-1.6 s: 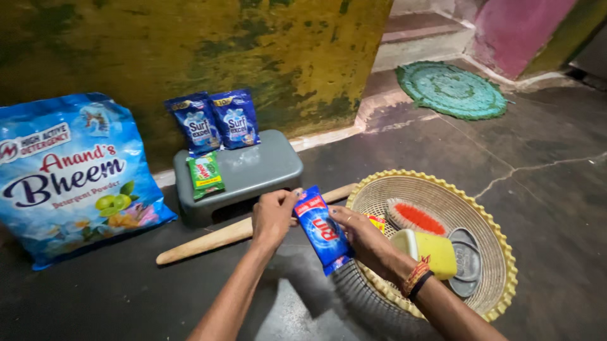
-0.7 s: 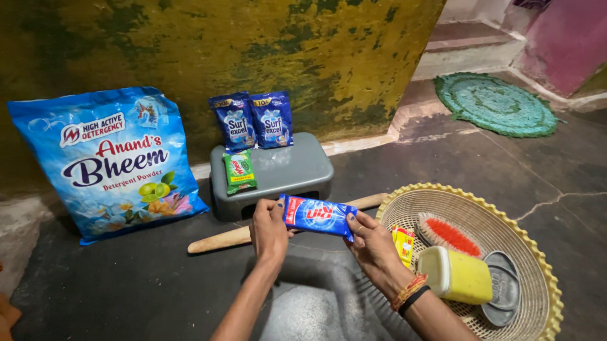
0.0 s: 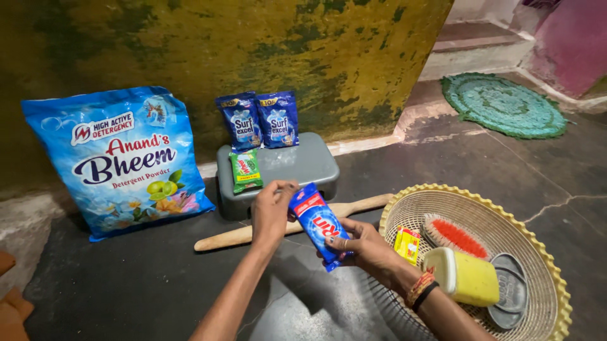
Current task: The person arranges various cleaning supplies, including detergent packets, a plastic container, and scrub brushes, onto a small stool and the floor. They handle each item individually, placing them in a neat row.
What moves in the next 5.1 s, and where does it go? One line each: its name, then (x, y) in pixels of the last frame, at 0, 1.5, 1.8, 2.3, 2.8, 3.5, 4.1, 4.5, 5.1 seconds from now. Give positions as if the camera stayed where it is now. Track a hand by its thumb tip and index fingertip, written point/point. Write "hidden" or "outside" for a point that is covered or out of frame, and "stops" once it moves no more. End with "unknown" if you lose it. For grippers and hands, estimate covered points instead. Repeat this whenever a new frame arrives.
blue Rin detergent bar packet: (321, 225) (308, 192) (302, 185) (289, 174) (276, 165) (274, 168) (271, 167) (270, 164) (266, 161)
left hand: (294, 182)/(297, 188) (304, 199)/(305, 191) (295, 196)/(293, 180) (252, 190)/(236, 169) (261, 189)/(230, 161) (251, 182)/(228, 165) (247, 182)/(228, 165) (246, 182)/(227, 165) (238, 182)/(228, 165)
right hand: (327, 241)/(322, 229) (317, 216)/(318, 199) (313, 204)/(314, 194) (295, 189)/(297, 183) (281, 176)/(286, 171) (280, 180)/(287, 174) (277, 175)/(284, 167) (272, 181)/(277, 162) (270, 175)/(273, 162)

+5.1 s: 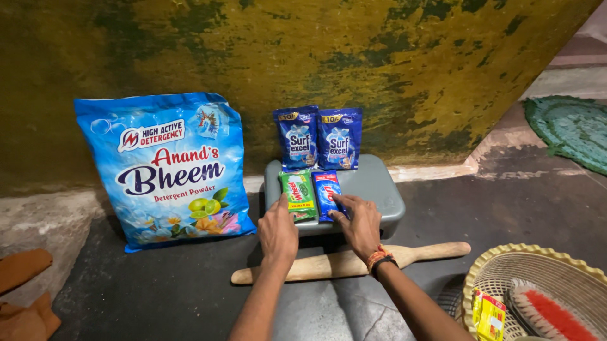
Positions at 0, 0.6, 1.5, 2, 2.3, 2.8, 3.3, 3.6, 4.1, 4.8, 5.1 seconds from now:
left hand: (292, 216)/(283, 194) (290, 217)/(284, 195) (288, 226)/(277, 198) (298, 241)/(289, 215) (307, 254)/(299, 224) (304, 216)/(295, 187) (304, 215)/(297, 193) (304, 222)/(293, 199) (314, 235)/(305, 211) (376, 250)/(379, 227) (423, 267)/(427, 241)
right hand: (331, 213)/(335, 196) (331, 212)/(334, 194) (353, 222)/(351, 198) (375, 232)/(373, 216) (380, 238)/(383, 221) (333, 222)/(333, 198) (333, 219)/(333, 198) (339, 224)/(348, 195) (367, 252)/(373, 227) (485, 273)/(479, 249) (524, 275)/(512, 251)

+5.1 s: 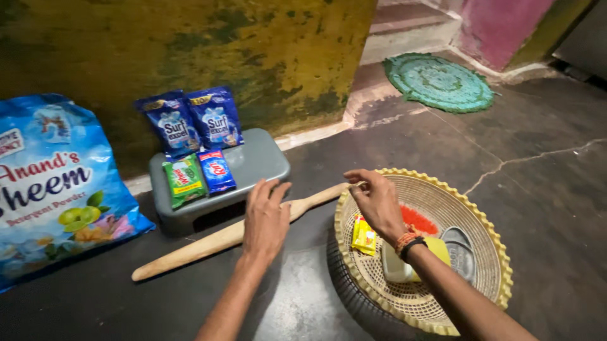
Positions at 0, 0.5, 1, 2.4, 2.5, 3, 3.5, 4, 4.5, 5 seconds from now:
yellow detergent bar packet: (364, 236) (364, 236) (359, 225) (359, 210) (350, 213) (292, 220) (267, 221) (261, 226) (259, 228) (255, 218)
left hand: (288, 205)/(286, 183) (347, 211)/(344, 189) (349, 208)/(348, 194) (334, 195)/(332, 191) (329, 194)/(328, 199) (263, 206)/(265, 207) (233, 210)/(241, 218) (222, 211)/(229, 230) (218, 211)/(224, 224) (211, 209)/(219, 223)
right hand: (357, 188)/(349, 173) (388, 209)/(384, 198) (355, 232)/(370, 214) (377, 200)/(358, 193) (366, 202)/(344, 197) (312, 217)/(302, 220) (292, 219)/(286, 217) (287, 211)/(282, 214) (279, 206)/(277, 217) (280, 201)/(277, 212)

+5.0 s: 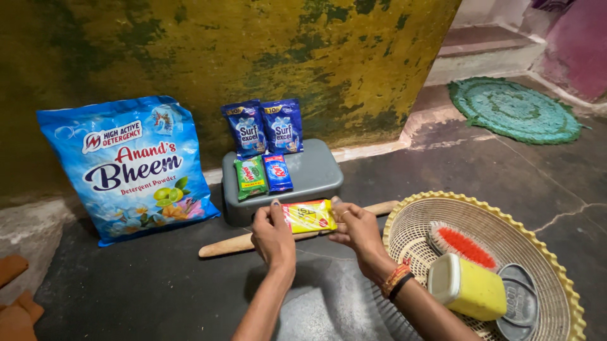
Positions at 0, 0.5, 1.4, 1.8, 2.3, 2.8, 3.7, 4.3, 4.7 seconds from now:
yellow detergent bar packet: (309, 216) (313, 212) (312, 209) (315, 214) (320, 220) (325, 220) (322, 206) (321, 200) (317, 191)
left hand: (275, 201)/(279, 214) (282, 208)/(287, 204) (287, 206)/(287, 211) (286, 204)/(291, 214) (293, 207)/(295, 215) (291, 207)/(315, 223) (303, 216)/(307, 202) (312, 214)/(315, 213) (314, 211)/(312, 205)
right hand: (336, 203)/(331, 213) (340, 210)/(336, 205) (342, 214)/(336, 204) (349, 207)/(339, 205) (349, 199)/(340, 206) (350, 195)/(343, 201) (351, 189)/(335, 183) (338, 185)/(332, 183) (334, 176)/(331, 171)

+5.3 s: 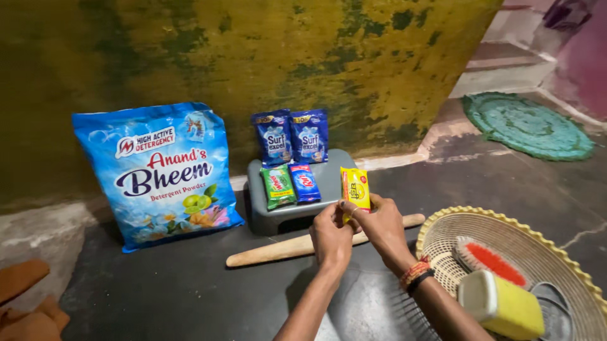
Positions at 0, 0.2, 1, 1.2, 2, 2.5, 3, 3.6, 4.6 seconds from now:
yellow detergent bar packet: (355, 192) (338, 190) (341, 192) (337, 188) (327, 179) stops
left hand: (353, 214)/(352, 205) (336, 212)/(334, 205) (330, 210)/(325, 196) (326, 211)/(324, 195) (315, 203)/(317, 188) (314, 204)/(316, 189) (314, 208)/(316, 188) (314, 208)/(316, 188) (315, 216)/(314, 190)
right hand: (346, 205)/(355, 206) (329, 201)/(347, 190) (338, 194)/(351, 188) (334, 190)/(349, 184) (325, 182)/(341, 176) (324, 182)/(341, 177) (328, 185)/(332, 170) (326, 187)/(331, 172) (334, 195)/(341, 177)

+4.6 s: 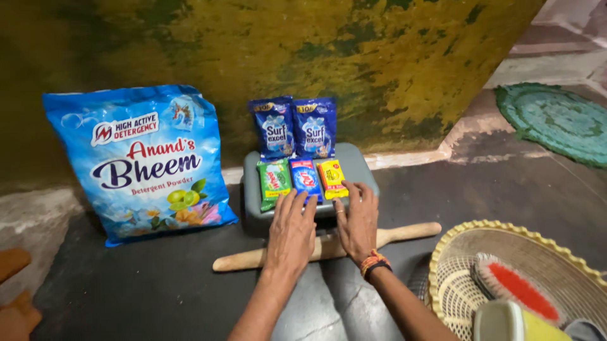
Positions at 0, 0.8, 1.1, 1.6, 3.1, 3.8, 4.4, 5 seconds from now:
yellow plastic container with white lid: (520, 325) (520, 325) (520, 325) (520, 325) (490, 324) (489, 299) (409, 269) (366, 276)
left hand: (312, 225)/(312, 196) (309, 234)/(311, 208) (326, 234)/(329, 207) (367, 242)/(373, 217) (460, 287)/(458, 270) (469, 274)/(458, 246) (460, 301)/(419, 225) (379, 260)/(385, 247)
right hand: (337, 202)/(347, 181) (357, 225)/(359, 212) (377, 236)/(377, 221) (425, 250)/(423, 234) outside/(528, 294) (536, 329)/(556, 278) (479, 314)/(475, 254) (419, 280)/(407, 257)

